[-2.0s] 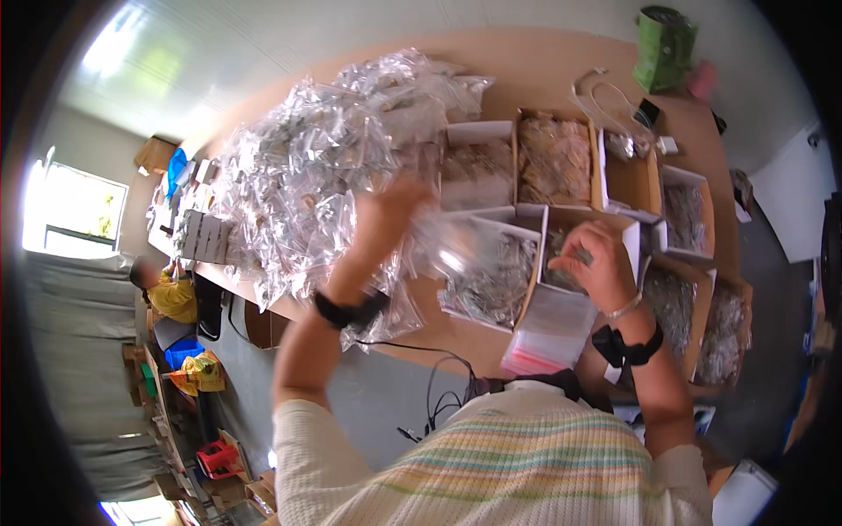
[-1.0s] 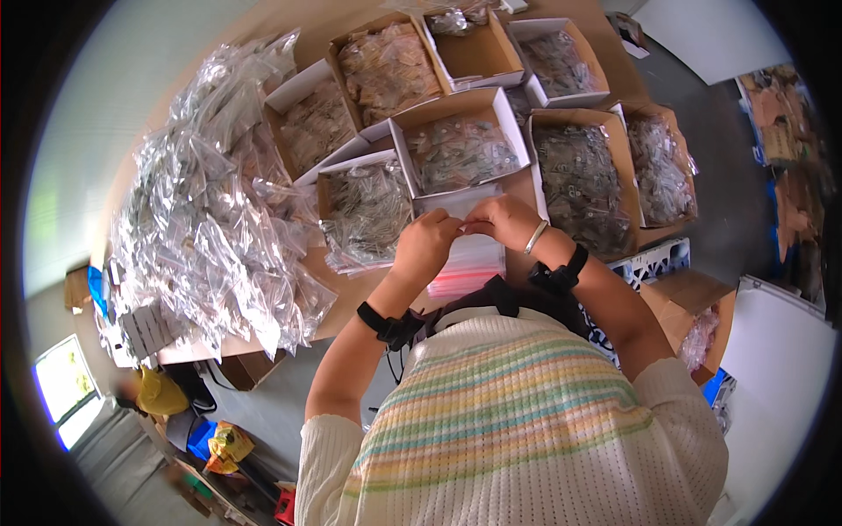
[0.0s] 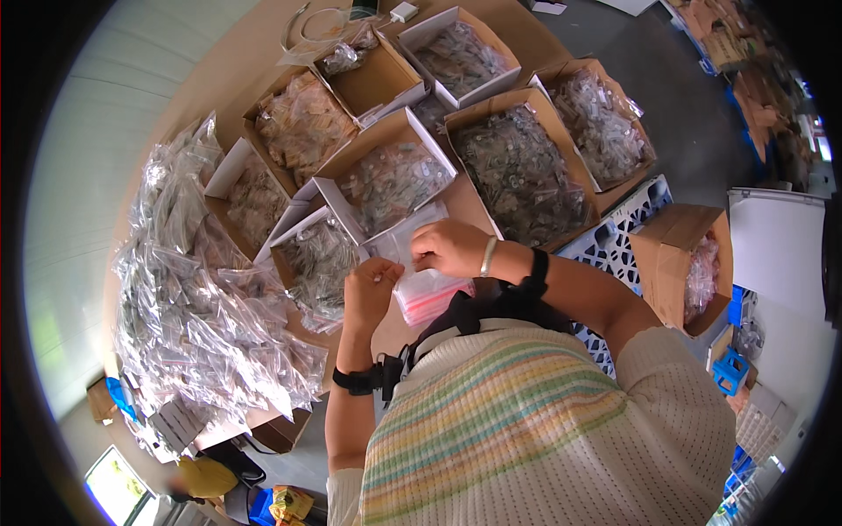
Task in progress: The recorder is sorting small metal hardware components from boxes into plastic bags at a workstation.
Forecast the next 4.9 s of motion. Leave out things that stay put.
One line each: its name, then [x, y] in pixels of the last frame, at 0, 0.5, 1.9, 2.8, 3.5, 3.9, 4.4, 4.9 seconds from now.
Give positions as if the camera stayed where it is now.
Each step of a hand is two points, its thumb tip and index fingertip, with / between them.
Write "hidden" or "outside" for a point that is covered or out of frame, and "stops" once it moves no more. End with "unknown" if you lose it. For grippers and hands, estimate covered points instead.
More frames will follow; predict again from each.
clear zip bag: [412, 260] [408, 270] [409, 279] [414, 281] [423, 272] [428, 264] [428, 253] [439, 261]
bunch of small hardware packets: hidden hidden [578, 156] [459, 59] [440, 39] [356, 60] [350, 156] [418, 275]
left hand: [396, 265]/[396, 269] [372, 291]/[384, 279] [384, 292]/[391, 289] [386, 294]/[393, 291] [393, 286]/[401, 283] [394, 286]/[399, 281] [392, 274]/[396, 263] [412, 289]/[405, 249]
right hand: [419, 268]/[423, 260] [482, 145]/[473, 138] [568, 141]/[570, 137] [456, 67]/[445, 57] [428, 30]/[430, 33] [350, 60]/[364, 59] [348, 146]/[359, 147] [389, 257]/[404, 273]

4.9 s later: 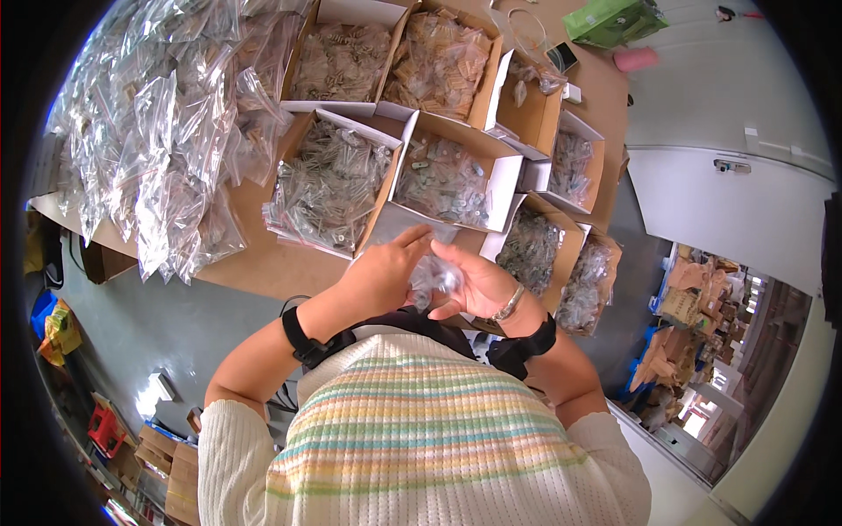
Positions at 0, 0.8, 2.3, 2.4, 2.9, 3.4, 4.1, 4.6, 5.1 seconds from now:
clear zip bag: [421, 270] [411, 249] [410, 237] [414, 239] [415, 233] [414, 240] [402, 255] stops
bunch of dowel and hardware packets: hidden hidden [429, 64] [444, 57] [347, 59] [374, 80] [420, 123] [403, 120] [384, 117]
left hand: [402, 278]/[429, 244] [373, 275]/[400, 239] [383, 254]/[401, 221] [387, 254]/[409, 223] [395, 253]/[412, 216] [398, 270]/[417, 223] [367, 272]/[386, 239] [364, 272]/[381, 242] [374, 271]/[388, 253]
right hand: [435, 247]/[411, 261] [446, 167]/[461, 152] [426, 53]/[428, 59] [430, 33]/[427, 44] [337, 69]/[340, 63] [385, 58]/[396, 56] [401, 113]/[399, 109] [400, 139]/[382, 129] [392, 110]/[381, 103]

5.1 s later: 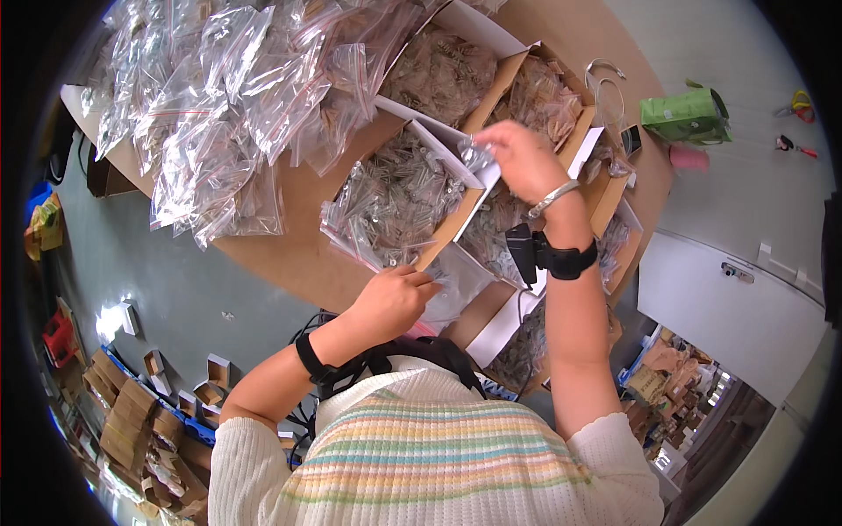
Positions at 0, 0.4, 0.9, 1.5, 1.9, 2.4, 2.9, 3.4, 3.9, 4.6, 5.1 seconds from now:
clear zip bag: [447, 289] [456, 306] [452, 296] [454, 314] [454, 296] [460, 296] [460, 292] [459, 299] [467, 292] hidden hidden
bunch of dowel and hardware packets: [476, 155] [422, 183] [463, 284] [471, 299] hidden hidden hidden hidden hidden hidden hidden
left hand: [415, 302]/[434, 289] [442, 299]/[461, 290] [444, 288]/[463, 269] [443, 300]/[479, 272] [432, 286]/[467, 262] [436, 277]/[454, 270] [446, 279]/[445, 273] [457, 285]/[458, 281] [459, 277]/[453, 268] [272, 23]/outside [400, 309]/[418, 300]
right hand: [487, 152]/[477, 139] [423, 189]/[414, 183] [484, 276]/[480, 272] [483, 286]/[481, 273] [466, 312]/[478, 281] [496, 307]/[500, 300] [486, 303]/[493, 302] [472, 294]/[481, 290] [484, 291]/[502, 293] [413, 303]/[429, 272] [421, 292]/[437, 279]

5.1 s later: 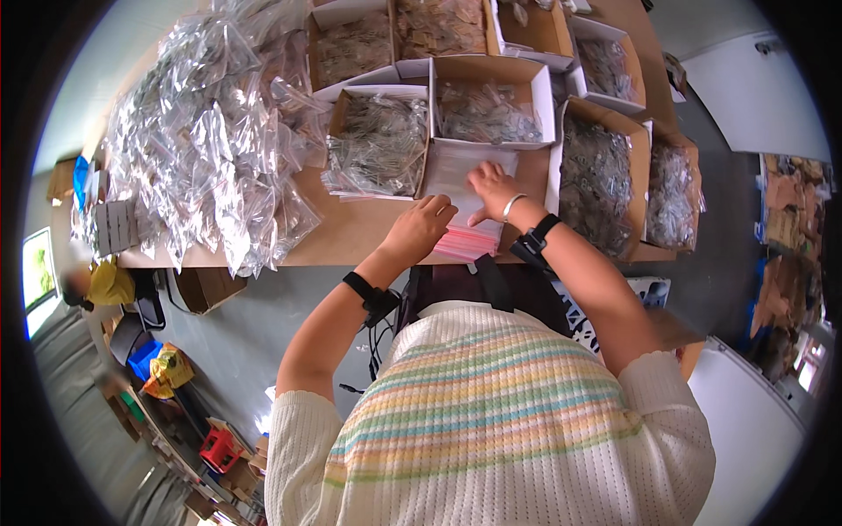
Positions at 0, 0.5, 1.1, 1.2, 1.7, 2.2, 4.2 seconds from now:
clear zip bag: [466, 197] [466, 200] [469, 198] [470, 199] [471, 204] [457, 198] [470, 179]
left hand: [445, 229]/[454, 212] [449, 230]/[466, 207] [450, 212]/[471, 200] [444, 203]/[464, 190] [458, 194]/[448, 199] [424, 185]/[418, 186] [431, 177]/[443, 174]
right hand: [470, 211]/[477, 192] [472, 213]/[477, 207] [476, 205]/[477, 198] [479, 186]/[481, 174] [452, 204]/[459, 196] [569, 194]/[586, 203] [646, 164]/[644, 161]

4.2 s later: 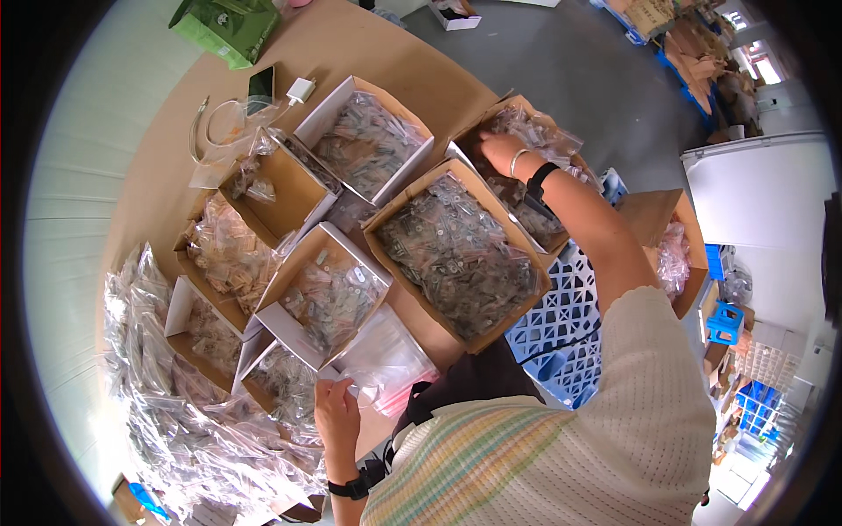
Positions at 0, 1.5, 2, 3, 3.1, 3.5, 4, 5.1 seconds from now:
clear zip bag: [368, 368] [369, 371] [365, 376] [371, 398] [366, 396] [360, 387] [349, 384] [342, 383]
bunch of small hardware packets: [484, 147] [296, 165] [276, 214] [363, 396] hidden hidden hidden hidden
bunch of dowel and hardware packets: hidden hidden hidden hidden hidden [334, 281] [289, 315] [245, 332]
left hand: [346, 393]/[350, 384] [352, 384]/[355, 374] [355, 386]/[357, 379] [366, 404]/[339, 372] [366, 409]/[337, 375] [360, 408]/[340, 378] [343, 403]/[324, 373] [341, 392]/[320, 366]
right hand: [490, 154]/[486, 152] [271, 153]/[291, 152] [258, 209]/[268, 214] [326, 375]/[346, 386] [335, 389]/[358, 384] [319, 288]/[328, 276] [277, 301]/[280, 297] [237, 332]/[238, 327]

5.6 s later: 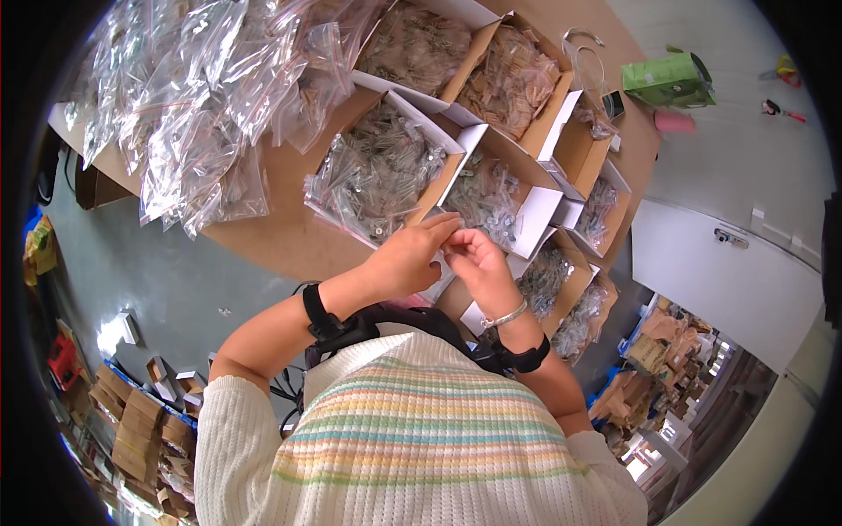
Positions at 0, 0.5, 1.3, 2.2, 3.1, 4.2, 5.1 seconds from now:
clear zip bag: [439, 272] [431, 275] [434, 252] [440, 240] [444, 253] [443, 267] hidden
bunch of screw packets: hidden [410, 172] [407, 56] [473, 187] hidden hidden hidden
left hand: [431, 262]/[461, 221] [403, 283]/[432, 252] [403, 265]/[430, 245] [422, 245]/[446, 213] [408, 241]/[421, 231] [451, 252]/[452, 244] unknown
right hand: [445, 255]/[444, 243] [410, 187]/[416, 175] [405, 61]/[403, 58] [489, 179]/[480, 178] [481, 269]/[487, 263] [459, 252]/[465, 251] [398, 272]/[409, 237]

